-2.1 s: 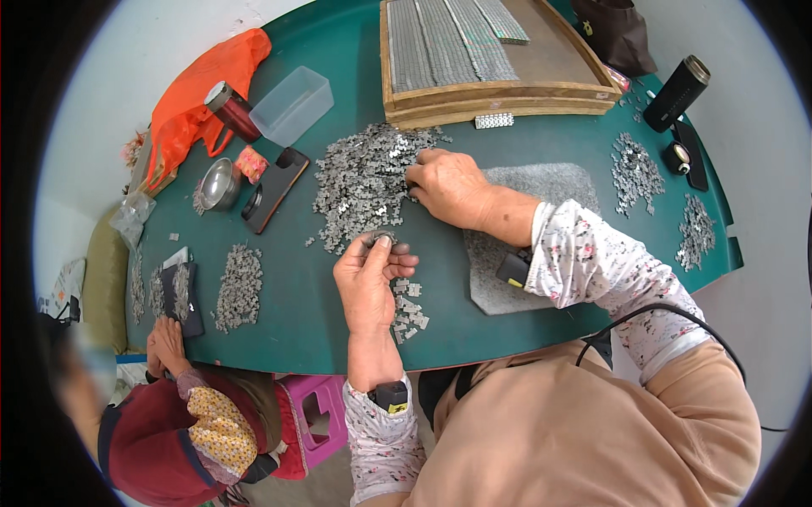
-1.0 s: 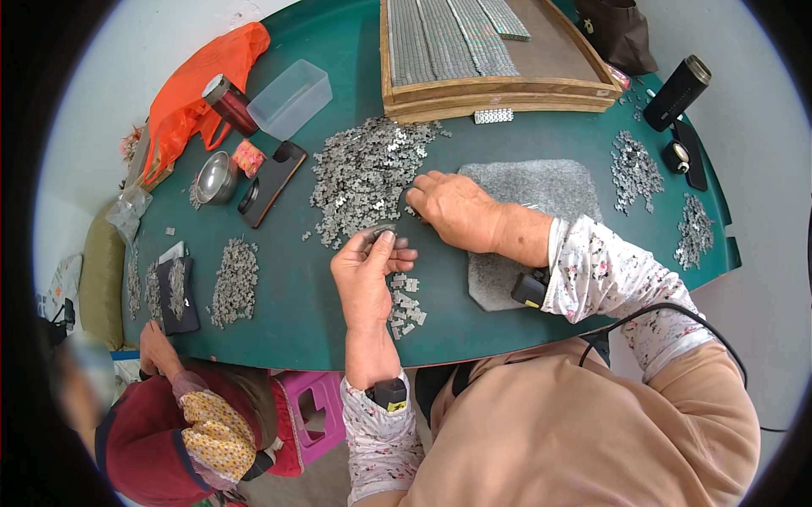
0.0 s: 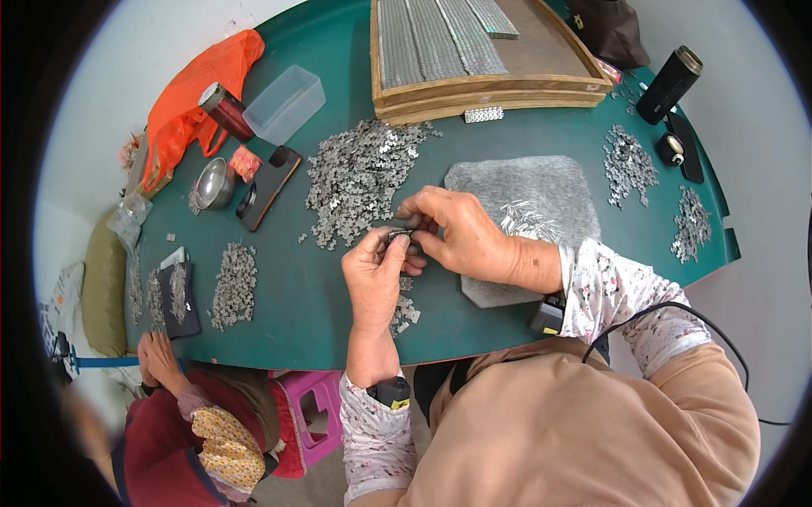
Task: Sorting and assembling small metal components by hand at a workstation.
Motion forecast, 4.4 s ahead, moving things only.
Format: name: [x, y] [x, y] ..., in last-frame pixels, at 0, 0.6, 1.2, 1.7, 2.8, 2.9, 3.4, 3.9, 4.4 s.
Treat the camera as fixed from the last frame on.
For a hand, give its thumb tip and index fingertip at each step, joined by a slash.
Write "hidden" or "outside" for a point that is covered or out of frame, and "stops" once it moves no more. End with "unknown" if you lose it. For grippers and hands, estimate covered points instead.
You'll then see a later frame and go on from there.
metal watch band segment: [398, 233] [505, 251] [491, 221] [486, 218] [509, 228] [513, 232] [520, 229] [518, 231] [506, 229]
left hand: [405, 235]/[409, 231] [510, 251]/[515, 252] [486, 216]/[494, 216] [482, 216]/[487, 214] [515, 231]/[515, 230] [518, 235]/[520, 234] [520, 233]/[523, 231] [518, 235]/[522, 234] [507, 231]/[512, 230]
right hand: [419, 232]/[406, 212] [528, 250]/[521, 242] [526, 194]/[522, 186] [530, 233]/[530, 226] [558, 211]/[555, 200] [552, 213]/[549, 203] [540, 234]/[539, 219] [537, 238]/[536, 228] [549, 204]/[547, 194]

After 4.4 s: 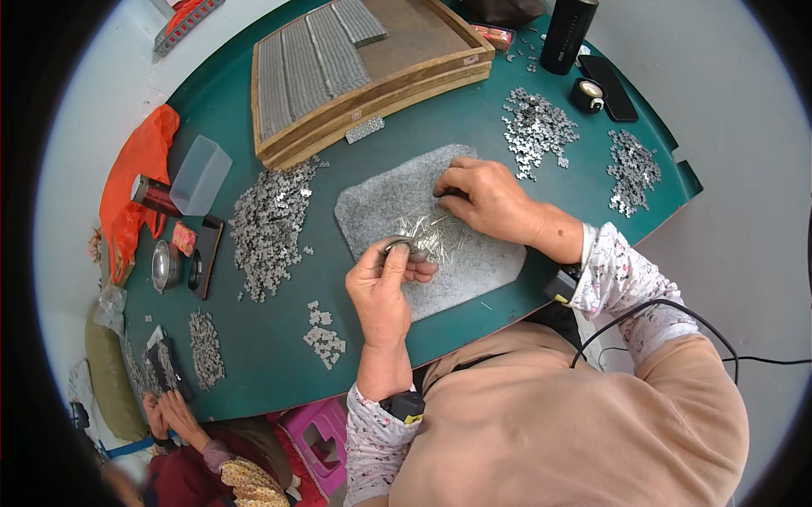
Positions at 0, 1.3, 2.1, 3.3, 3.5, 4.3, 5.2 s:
metal watch band segment: [402, 243] [402, 242] [415, 244] stops
left hand: [402, 245]/[409, 242] [404, 243]/[412, 239] [417, 247]/[421, 241] [421, 251]/[426, 244] [419, 251]/[424, 243] stops
right hand: [449, 201]/[445, 191] [426, 206]/[422, 200] [432, 236]/[421, 229] [438, 239]/[439, 227] [435, 239]/[438, 226] [438, 234]/[438, 220] [435, 232]/[441, 235]

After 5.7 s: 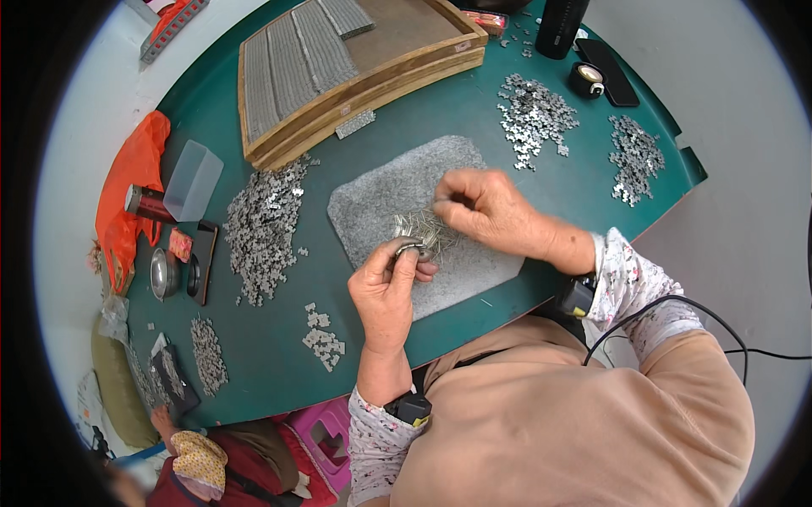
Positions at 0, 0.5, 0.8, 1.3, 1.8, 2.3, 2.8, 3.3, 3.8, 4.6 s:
left hand: [412, 249]/[418, 241] [406, 247]/[412, 242] [407, 248]/[413, 240] [408, 246]/[412, 239] [410, 248]/[413, 240] [421, 254]/[424, 245] [427, 252]/[433, 245] [411, 249]/[419, 245] [396, 243]/[404, 239] [409, 247]/[414, 239]
right hand: [438, 214]/[445, 215] [436, 202]/[419, 194] [434, 202]/[420, 197] [421, 235]/[422, 225] [423, 240]/[424, 229] [436, 243]/[434, 234] [441, 252]/[448, 244] [434, 250]/[430, 233] [407, 203]/[406, 195] [415, 225]/[414, 215]

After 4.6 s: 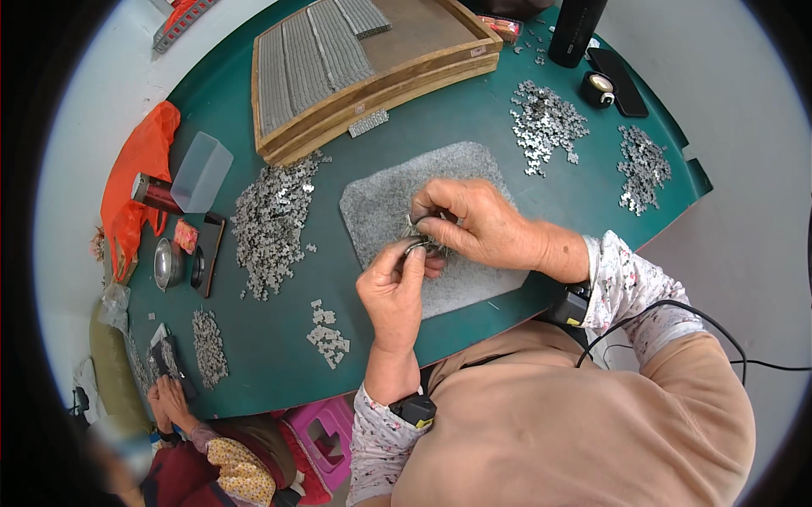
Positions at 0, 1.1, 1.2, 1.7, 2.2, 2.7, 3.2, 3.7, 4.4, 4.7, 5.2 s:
metal watch band segment: [417, 243] [428, 258] [428, 259] [419, 245] [419, 242] [422, 248] [422, 249] [421, 253] [435, 254] [422, 250] [286, 250]
left hand: [419, 247]/[424, 239] [440, 257]/[449, 255] [439, 257]/[449, 255] [422, 247]/[429, 244] [419, 249]/[431, 239] [425, 250]/[436, 242] [429, 250]/[438, 249] [419, 250]/[432, 243] [422, 249]/[436, 247] [416, 243]/[427, 251] [278, 241]/[296, 249]
right hand: [427, 225]/[426, 215] [457, 273]/[443, 249] [455, 273]/[443, 250] [427, 210]/[423, 201] [436, 215]/[432, 204] [424, 236]/[426, 228] [427, 245]/[428, 234] [438, 272]/[415, 238] [434, 275]/[425, 241] [447, 256]/[435, 212] [350, 229]/[345, 219]

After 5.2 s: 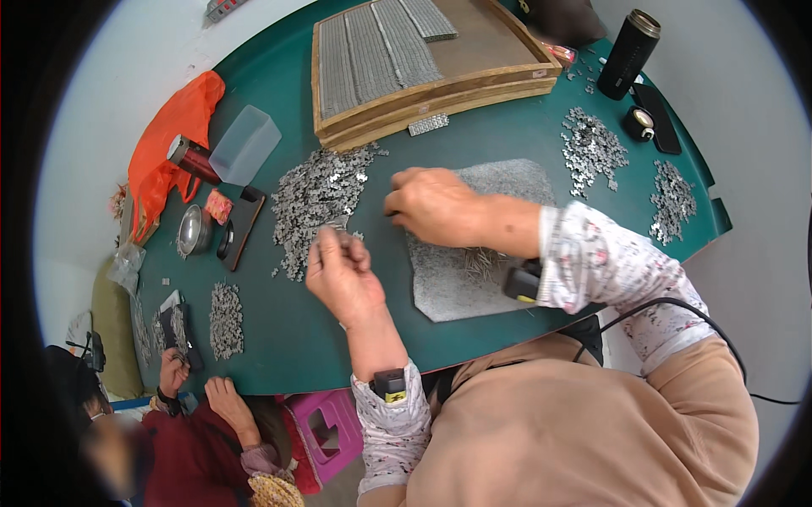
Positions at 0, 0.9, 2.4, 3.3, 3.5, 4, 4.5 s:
metal watch band segment: [337, 232] [341, 227] [409, 218] [420, 225] [417, 224] [417, 218] [434, 224]
gray felt mat: [483, 238] [483, 238] [483, 238] [482, 239] [476, 238] [469, 230] [467, 229]
left hand: [331, 221]/[347, 232] [316, 225]/[346, 221] [418, 218]/[419, 216] [427, 223]/[430, 221] [423, 221]/[426, 219] [421, 212]/[424, 211] [443, 220]/[445, 218]
right hand: [401, 221]/[396, 211] [430, 191]/[424, 184] [444, 216]/[436, 197] [503, 177]/[499, 158] [495, 173]/[490, 153] [497, 193]/[492, 179] [489, 221]/[490, 212]

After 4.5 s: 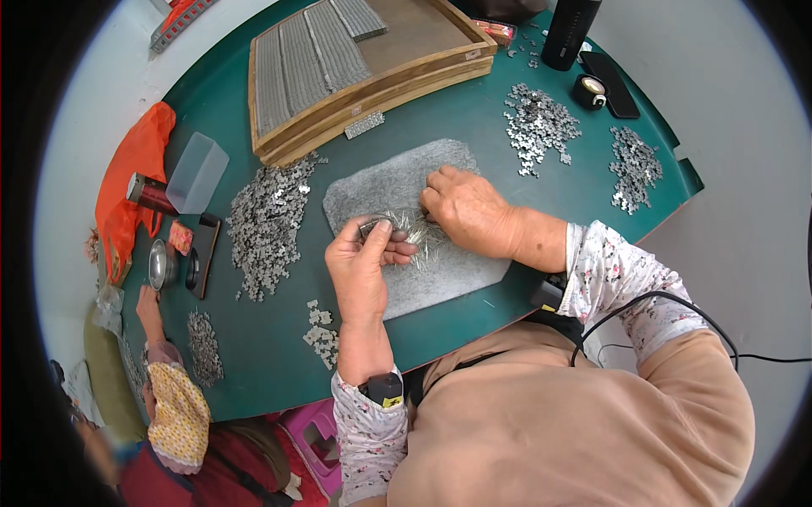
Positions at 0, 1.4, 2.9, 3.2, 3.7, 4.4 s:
metal watch band segment: [377, 227] [407, 232] [412, 230] [386, 224] [375, 220] [376, 234]
left hand: [386, 222]/[388, 219] [417, 234]/[421, 228] [403, 225]/[409, 232] [366, 214]/[385, 223] [335, 214]/[379, 220] [379, 223]/[381, 227]
right hand: [437, 215]/[437, 205] [430, 224]/[426, 210] [424, 245]/[417, 220] [431, 231]/[422, 196] [426, 229]/[422, 218] [541, 175]/[536, 167]

